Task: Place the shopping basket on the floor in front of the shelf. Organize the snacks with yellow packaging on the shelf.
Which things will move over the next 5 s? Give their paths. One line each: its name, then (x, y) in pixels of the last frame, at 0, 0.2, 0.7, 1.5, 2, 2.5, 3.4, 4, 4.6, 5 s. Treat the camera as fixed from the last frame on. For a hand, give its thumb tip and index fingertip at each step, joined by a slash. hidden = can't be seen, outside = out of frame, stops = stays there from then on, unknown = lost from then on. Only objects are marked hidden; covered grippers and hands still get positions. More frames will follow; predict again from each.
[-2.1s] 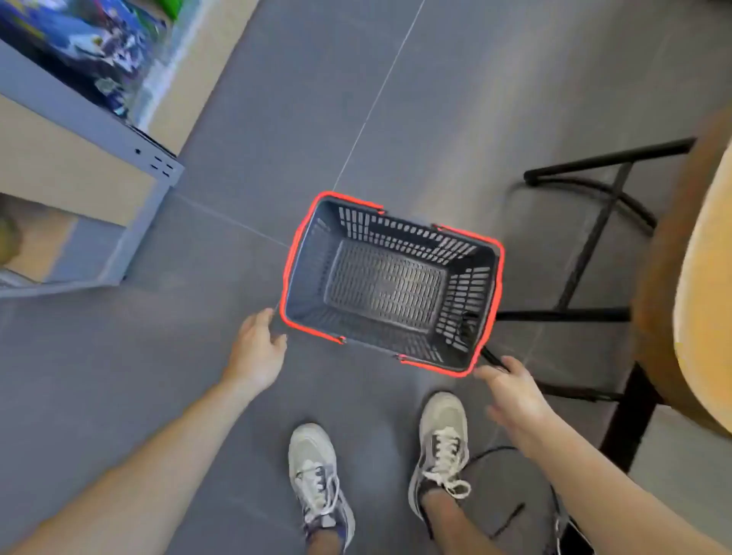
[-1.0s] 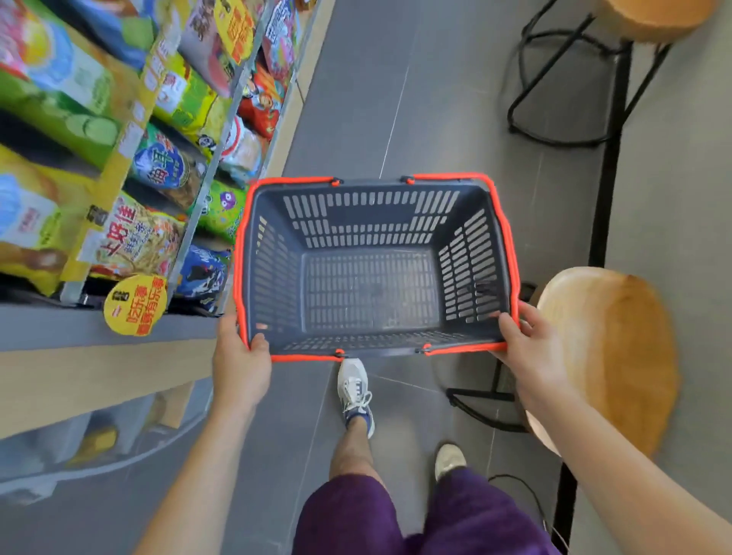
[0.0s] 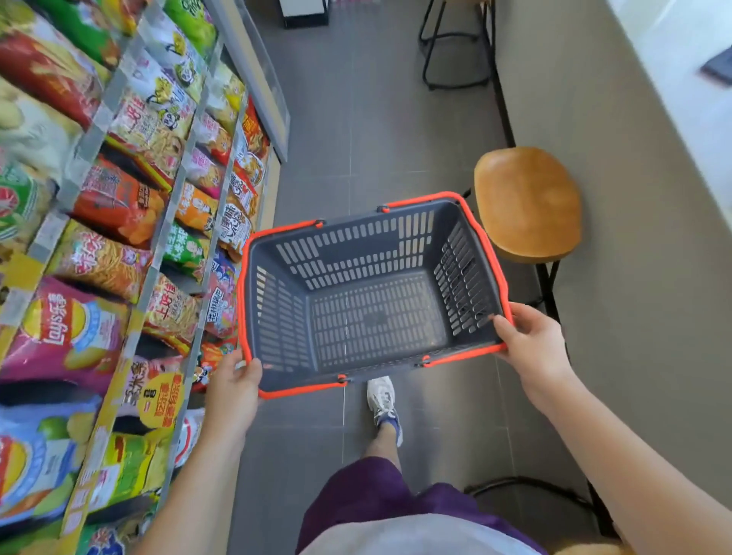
black shopping basket with red handles: (373, 298) (365, 212) (362, 62) outside (278, 14) (295, 114) (281, 41) (281, 41) hidden hidden
left hand: (255, 355)/(252, 347) (265, 276)/(261, 271) (289, 152)/(290, 137) (277, 84)/(271, 74) (308, 103)/(298, 101) (319, 175)/(314, 180) (282, 115)/(279, 109) outside outside outside
right hand: (494, 318)/(484, 307) (482, 230)/(471, 220) (448, 88)/(446, 82) outside (310, 19)/(304, 19) (311, 108)/(306, 111) (294, 68)/(287, 66) outside outside outside

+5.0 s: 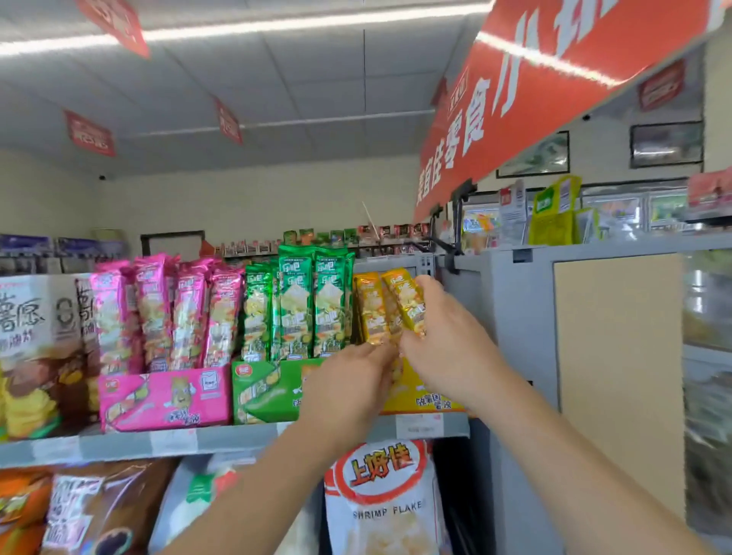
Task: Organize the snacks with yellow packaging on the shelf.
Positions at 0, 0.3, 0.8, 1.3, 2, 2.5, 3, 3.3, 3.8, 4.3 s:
long yellow snack pack: (409, 309) (405, 305) (405, 264) (387, 403) (416, 414) (392, 409) (389, 392) (379, 396) (388, 388) (392, 369)
left hand: (392, 359)/(395, 344) (387, 361)/(395, 346) (366, 323)/(378, 301) (386, 394)/(393, 369) (416, 370)/(390, 316) (397, 385)/(386, 336) (391, 371)/(392, 336) (402, 329)/(392, 312) (387, 333)/(377, 292) (429, 433)/(383, 340)
right hand: (403, 330)/(414, 278) (427, 335)/(437, 289) (387, 305)/(416, 258) (398, 449)/(419, 380) (418, 471)/(448, 399) (417, 501)/(399, 455) (412, 518)/(452, 425) (428, 537)/(426, 457) (401, 518)/(429, 478) (421, 469)/(430, 437)

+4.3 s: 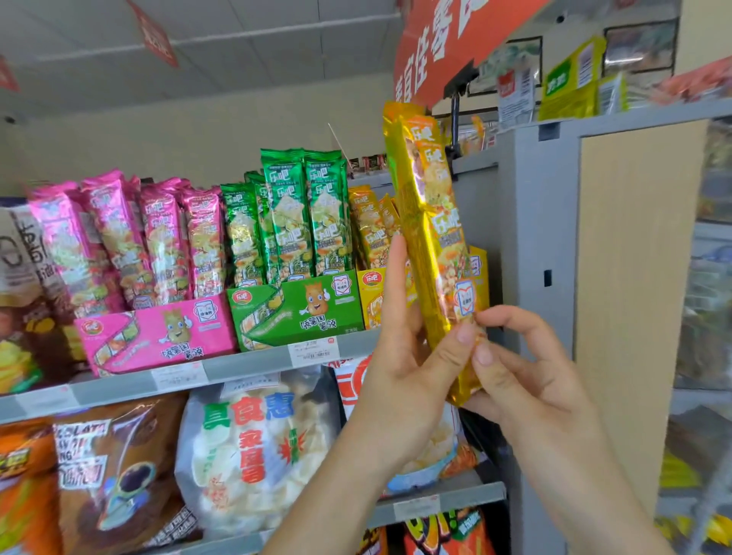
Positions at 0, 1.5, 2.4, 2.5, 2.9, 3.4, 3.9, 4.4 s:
long yellow snack pack: (435, 252) (494, 181) (511, 111) (494, 99) (412, 155) (413, 219) hidden hidden
long yellow snack pack: hidden (435, 228) (433, 204) (422, 206) (385, 200) (374, 210) (376, 170) (409, 167)
left hand: (466, 324)/(407, 235) (418, 213)/(447, 206) (446, 178)/(421, 154) (437, 194)/(414, 164) (392, 189)/(357, 149) (381, 202)/(347, 164) (374, 157)/(341, 112) (387, 93)/(372, 72)
right hand: (476, 352)/(471, 326) (476, 230)/(508, 151) (484, 185)/(532, 100) (471, 174)/(514, 89) (422, 189)/(428, 158) (450, 226)/(441, 228) (392, 201)/(383, 179) (407, 244)/(433, 197)

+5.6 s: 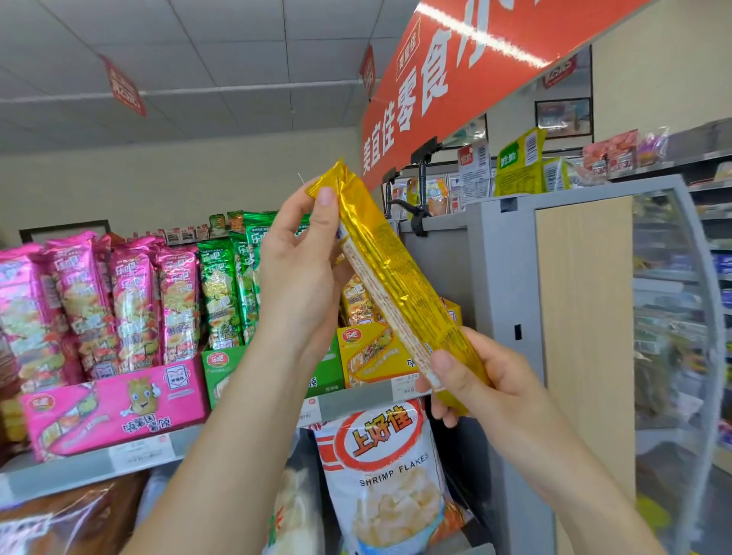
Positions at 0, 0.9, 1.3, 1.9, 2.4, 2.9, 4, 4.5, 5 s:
long yellow snack pack: (397, 288) (404, 276) (414, 271) (386, 200) (410, 274) (418, 273) stops
long yellow snack pack: hidden hidden hidden hidden hidden (376, 301) (354, 247) (360, 290) (360, 254)
left hand: (330, 192)/(348, 188) (373, 216)/(382, 215) (415, 239)/(396, 231) (391, 171)/(362, 163) (396, 265)/(380, 277) (378, 264)/(368, 243) (307, 183)/(291, 113) (301, 185)/(301, 160) (393, 287)/(372, 265)
right hand: (435, 356)/(412, 346) (434, 377)/(446, 315) (441, 363)/(452, 310) (430, 326)/(424, 287) (402, 355)/(413, 321) (389, 342)/(404, 313) (412, 306)/(390, 276) (419, 355)/(403, 328) (384, 381)/(415, 328)

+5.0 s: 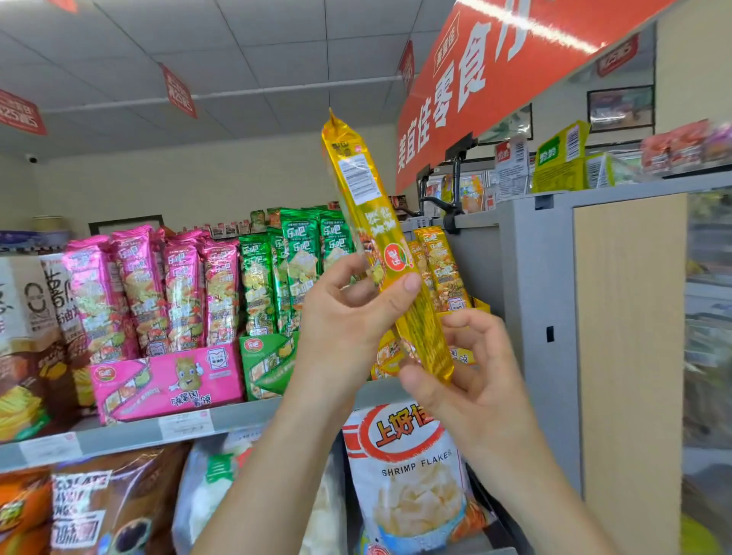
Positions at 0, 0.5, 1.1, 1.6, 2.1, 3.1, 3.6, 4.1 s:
long yellow snack pack: (387, 249) (387, 280) (420, 270) (427, 269) (432, 252) hidden hidden hidden
long yellow snack pack: hidden hidden hidden hidden hidden (408, 290) (400, 272) (397, 273)
left hand: (418, 282)/(399, 261) (396, 245)/(410, 247) (432, 266)/(400, 229) (447, 257)/(436, 253) (419, 252)/(417, 228) (403, 271)/(392, 235) (408, 287)/(389, 243) (407, 265)/(380, 227)
right hand: (406, 373)/(439, 323) (436, 379)/(405, 339) (407, 402)/(447, 331) (440, 382)/(476, 330) (447, 339)/(465, 303) (431, 350)/(437, 318) (431, 348)/(435, 310) (446, 321)/(419, 296)

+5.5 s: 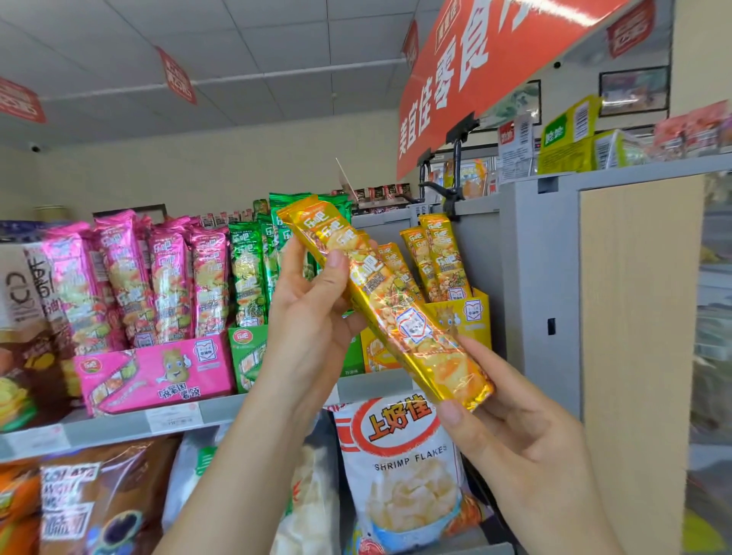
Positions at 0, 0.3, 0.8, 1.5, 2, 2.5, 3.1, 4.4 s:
long yellow snack pack: (385, 301) (392, 320) (399, 328) (408, 188) (413, 250) (415, 259) stops
long yellow snack pack: hidden hidden hidden hidden (366, 244) (364, 250) (390, 244) (290, 299)
left hand: (350, 250)/(341, 226) (333, 227)/(327, 208) (406, 239)/(379, 190) (417, 196)/(397, 158) (394, 269)/(392, 276) (385, 271)/(368, 255) (392, 260)/(369, 236) (276, 259)/(301, 238)
right hand: (433, 424)/(460, 336) (415, 455)/(443, 373) (424, 442)/(433, 389) (412, 267)/(438, 194) (415, 287)/(420, 294) (419, 324)/(418, 295) (418, 324)/(419, 311) (336, 357)/(310, 357)

